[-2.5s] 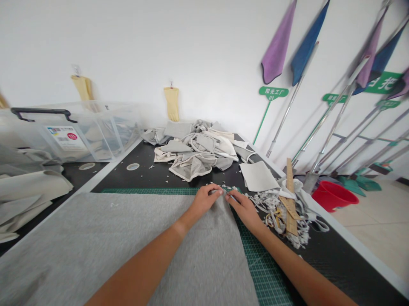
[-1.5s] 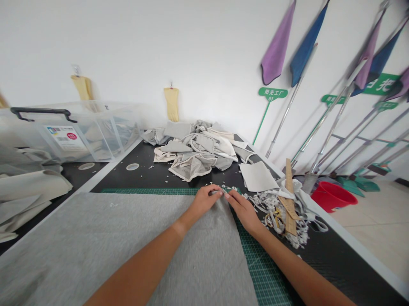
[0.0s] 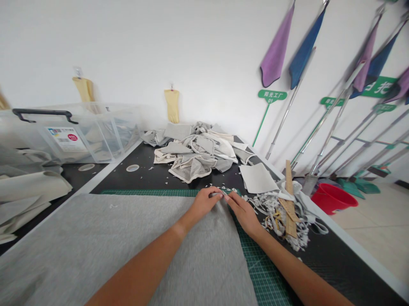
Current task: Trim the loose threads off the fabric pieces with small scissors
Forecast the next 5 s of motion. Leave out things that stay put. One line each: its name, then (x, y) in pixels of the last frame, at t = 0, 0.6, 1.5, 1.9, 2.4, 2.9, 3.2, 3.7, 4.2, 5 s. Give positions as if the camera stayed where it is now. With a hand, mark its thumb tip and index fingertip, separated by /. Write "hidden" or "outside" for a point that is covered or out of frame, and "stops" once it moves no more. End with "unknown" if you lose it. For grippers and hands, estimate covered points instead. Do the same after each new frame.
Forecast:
small blue thread snips: (226, 196) (226, 195) (226, 195) (226, 195) (226, 196) (226, 195) (226, 195) (227, 196) (230, 197) (235, 200)

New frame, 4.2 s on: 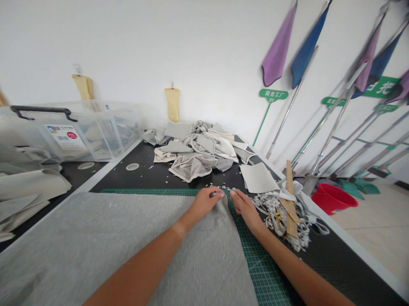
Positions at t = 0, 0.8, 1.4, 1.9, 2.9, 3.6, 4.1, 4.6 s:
large gray fabric piece: (137, 248) (136, 247) (134, 250) (134, 248) (137, 246) (148, 250) (152, 254) (150, 256)
left hand: (223, 195)/(226, 196) (223, 197)/(225, 198) (224, 199)/(225, 199) (223, 197)/(224, 197) (221, 201)/(220, 201) (171, 203)/(172, 204) (119, 204)/(123, 205) (88, 201)/(92, 201)

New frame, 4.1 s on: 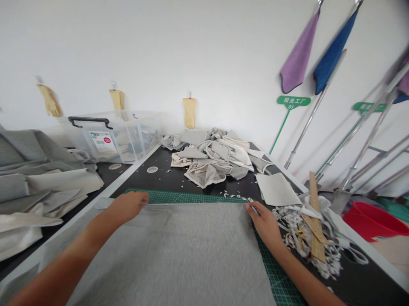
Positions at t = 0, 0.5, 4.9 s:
left hand: (142, 204)/(145, 205) (118, 198)/(121, 199) (98, 199)/(97, 199)

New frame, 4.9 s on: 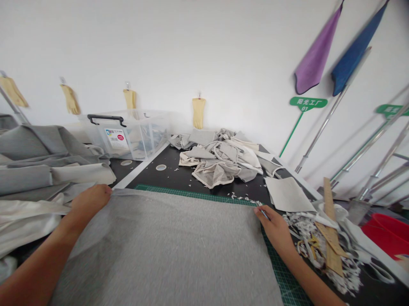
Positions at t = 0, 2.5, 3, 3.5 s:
small blue thread snips: (263, 212) hidden hidden (297, 198)

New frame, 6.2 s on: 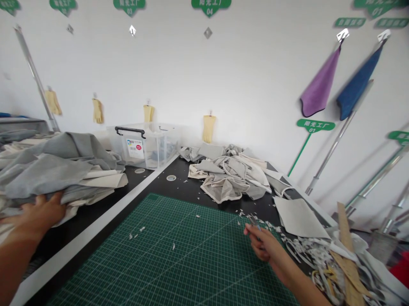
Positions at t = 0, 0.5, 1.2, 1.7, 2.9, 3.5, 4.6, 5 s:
small blue thread snips: (254, 225) (252, 227) (251, 229) (252, 227) (274, 243) (276, 243) hidden (290, 253)
cream fabric piece: (223, 188) (223, 188) (225, 187) (226, 190) (225, 277) (224, 265) (248, 295) (227, 267)
right hand: (249, 223)/(247, 234) (243, 225)/(249, 238) (243, 228)/(250, 243) (245, 226)/(252, 241) (259, 237)/(255, 239) (264, 241)/(261, 242) unknown

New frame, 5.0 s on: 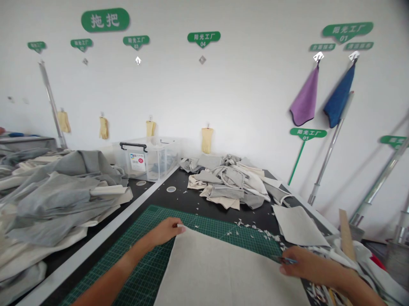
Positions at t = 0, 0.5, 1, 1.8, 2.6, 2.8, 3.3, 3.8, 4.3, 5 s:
small blue thread snips: (285, 260) (216, 225) (200, 218) (200, 218) (201, 219) (200, 219) (200, 220) (200, 219) (199, 219) (196, 220)
cream fabric piece: (224, 276) (213, 268) (212, 263) (217, 272) (216, 269) (217, 269) (216, 269) (217, 271) (217, 273) (215, 275)
left hand: (185, 227)/(183, 231) (186, 215)/(185, 217) (189, 217)/(191, 219) stops
right hand: (283, 265)/(285, 265) (210, 223)/(210, 228) (193, 218)/(191, 220) (194, 219)/(193, 222) (192, 220)/(196, 224) (192, 220)/(194, 221) (193, 221)/(194, 223) stops

